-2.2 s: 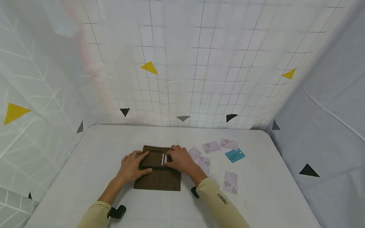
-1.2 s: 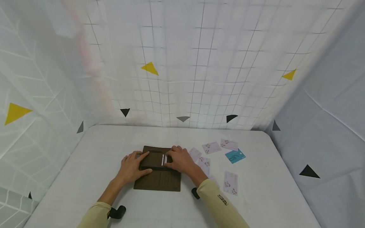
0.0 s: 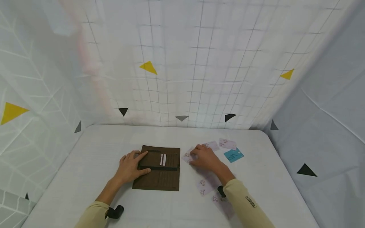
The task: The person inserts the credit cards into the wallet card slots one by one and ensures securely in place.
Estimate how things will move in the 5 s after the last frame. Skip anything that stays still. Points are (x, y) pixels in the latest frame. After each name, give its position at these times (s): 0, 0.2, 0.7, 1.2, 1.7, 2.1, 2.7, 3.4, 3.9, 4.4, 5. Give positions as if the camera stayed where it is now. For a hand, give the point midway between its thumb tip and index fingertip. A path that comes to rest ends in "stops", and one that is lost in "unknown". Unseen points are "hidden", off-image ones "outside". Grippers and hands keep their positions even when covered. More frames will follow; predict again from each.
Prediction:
right hand: (194, 160) (198, 161) (207, 162) (214, 167) (217, 169) (217, 170) (217, 169) (216, 169) stops

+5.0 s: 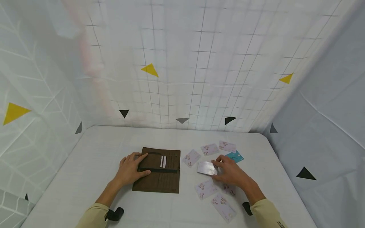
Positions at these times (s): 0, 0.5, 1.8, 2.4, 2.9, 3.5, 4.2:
pale pink floral card: (207, 168) (203, 166) (182, 162) (177, 162) (175, 162) stops
right hand: (216, 169) (211, 168) (190, 164) (185, 162) (182, 164) (180, 162) (179, 163)

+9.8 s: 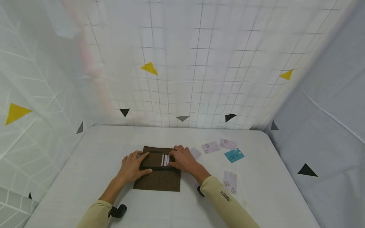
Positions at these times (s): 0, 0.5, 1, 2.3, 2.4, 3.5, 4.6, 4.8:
right hand: (172, 160) (172, 161) (172, 161) (192, 161) (196, 161) (231, 176) (240, 181) (240, 181)

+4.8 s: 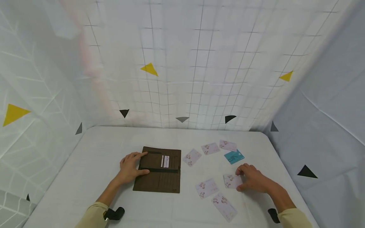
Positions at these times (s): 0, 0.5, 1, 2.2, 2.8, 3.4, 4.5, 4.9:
pale pink floral card: (233, 181) (233, 181) (233, 181) (232, 180) (225, 175) (211, 168) (194, 166) (188, 163)
right hand: (240, 183) (239, 183) (239, 182) (238, 181) (231, 175) (217, 169) (200, 166) (194, 164)

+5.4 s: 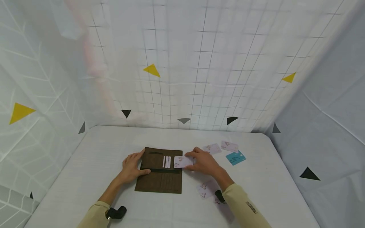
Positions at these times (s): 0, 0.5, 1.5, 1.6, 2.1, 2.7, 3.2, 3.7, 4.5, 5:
pale pink floral card: (183, 162) (180, 162) (179, 162) (179, 162) (177, 163) (177, 162) (174, 162) stops
right hand: (189, 163) (185, 163) (184, 162) (184, 163) (184, 163) (187, 164) (180, 163) (177, 164) stops

